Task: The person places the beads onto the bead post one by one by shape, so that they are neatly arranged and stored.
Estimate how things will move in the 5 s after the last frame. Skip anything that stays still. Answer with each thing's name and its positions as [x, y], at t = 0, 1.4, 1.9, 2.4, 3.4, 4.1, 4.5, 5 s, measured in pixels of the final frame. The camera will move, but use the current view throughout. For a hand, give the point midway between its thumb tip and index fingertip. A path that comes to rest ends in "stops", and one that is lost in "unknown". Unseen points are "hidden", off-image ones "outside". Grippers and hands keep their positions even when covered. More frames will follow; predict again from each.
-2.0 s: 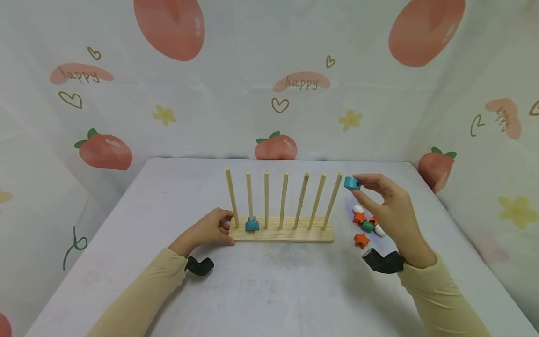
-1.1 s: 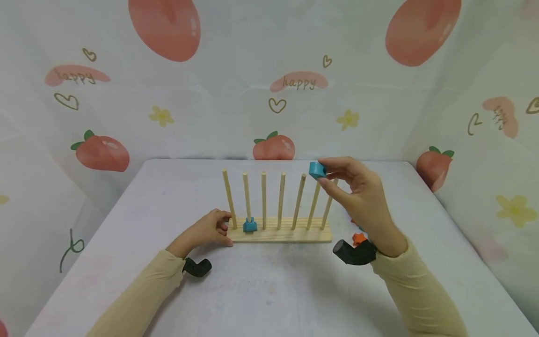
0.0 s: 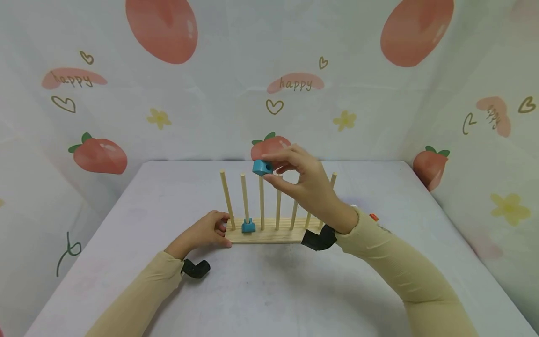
blue wooden bead: [262, 168] [243, 171] [242, 173] [242, 174] [248, 222] stops
right hand: [262, 170] [240, 172] [239, 175] [238, 176] [236, 175] [248, 168] [271, 165] [312, 173]

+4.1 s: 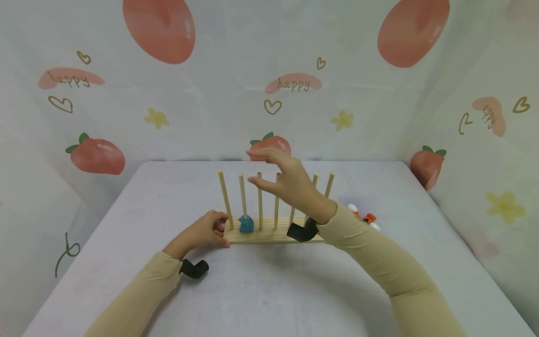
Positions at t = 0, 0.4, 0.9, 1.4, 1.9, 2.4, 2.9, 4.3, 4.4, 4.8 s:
right hand: [246, 168] [269, 165] [310, 172] [340, 181] [347, 197] [356, 217] [370, 221] [363, 255] stops

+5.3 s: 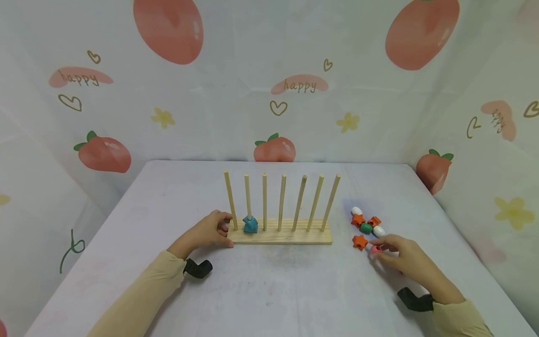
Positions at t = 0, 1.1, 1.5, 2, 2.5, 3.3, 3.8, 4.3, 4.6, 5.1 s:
pink round bead: [376, 250] [363, 225] [352, 216] [346, 197] [327, 182] [293, 167] [269, 166] [264, 171] [264, 171] [263, 181]
right hand: [371, 253] [362, 228] [350, 220] [342, 200] [325, 186] [289, 170] [266, 168] [261, 172] stops

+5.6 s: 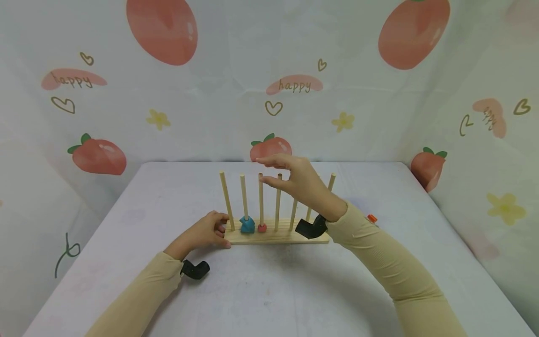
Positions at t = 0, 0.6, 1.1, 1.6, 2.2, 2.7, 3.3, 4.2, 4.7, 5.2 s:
pink round bead: hidden hidden hidden hidden hidden [401, 266] [401, 266] [401, 266] [401, 266] [391, 253]
right hand: [258, 172] [286, 172] [317, 201] [338, 231] [367, 246] [383, 254] [392, 257] [390, 264] [393, 268] [384, 255]

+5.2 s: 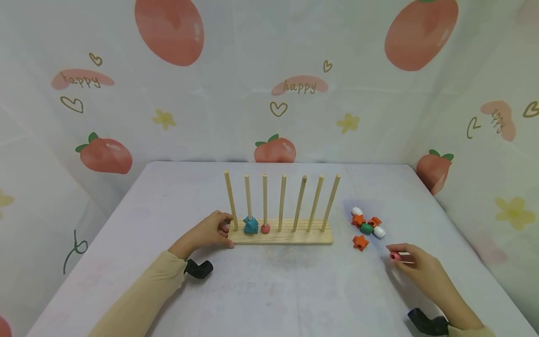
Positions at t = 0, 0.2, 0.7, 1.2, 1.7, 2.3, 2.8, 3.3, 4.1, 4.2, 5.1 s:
pink round bead: [395, 256] [385, 247] [352, 225] [324, 220] [306, 214] [302, 207] [291, 182] [277, 173] [266, 170] [265, 170] [265, 223]
right hand: [388, 258] [378, 249] [345, 230] [318, 225] [301, 219] [296, 211] [286, 186] [273, 176] [260, 171] stops

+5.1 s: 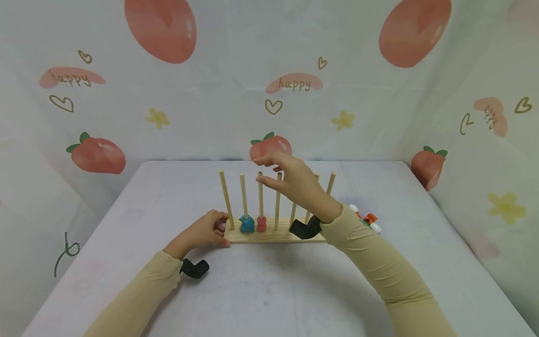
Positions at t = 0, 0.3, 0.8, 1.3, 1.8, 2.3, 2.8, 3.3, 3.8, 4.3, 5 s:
orange star bead: hidden hidden hidden hidden [356, 239] [356, 239] [356, 239] [356, 239] [356, 238] [355, 243] [345, 231]
right hand: [254, 172] [254, 172] [259, 168] [282, 172] [320, 181] [350, 190] [358, 214] [353, 238] [354, 243] [353, 248] [342, 235]

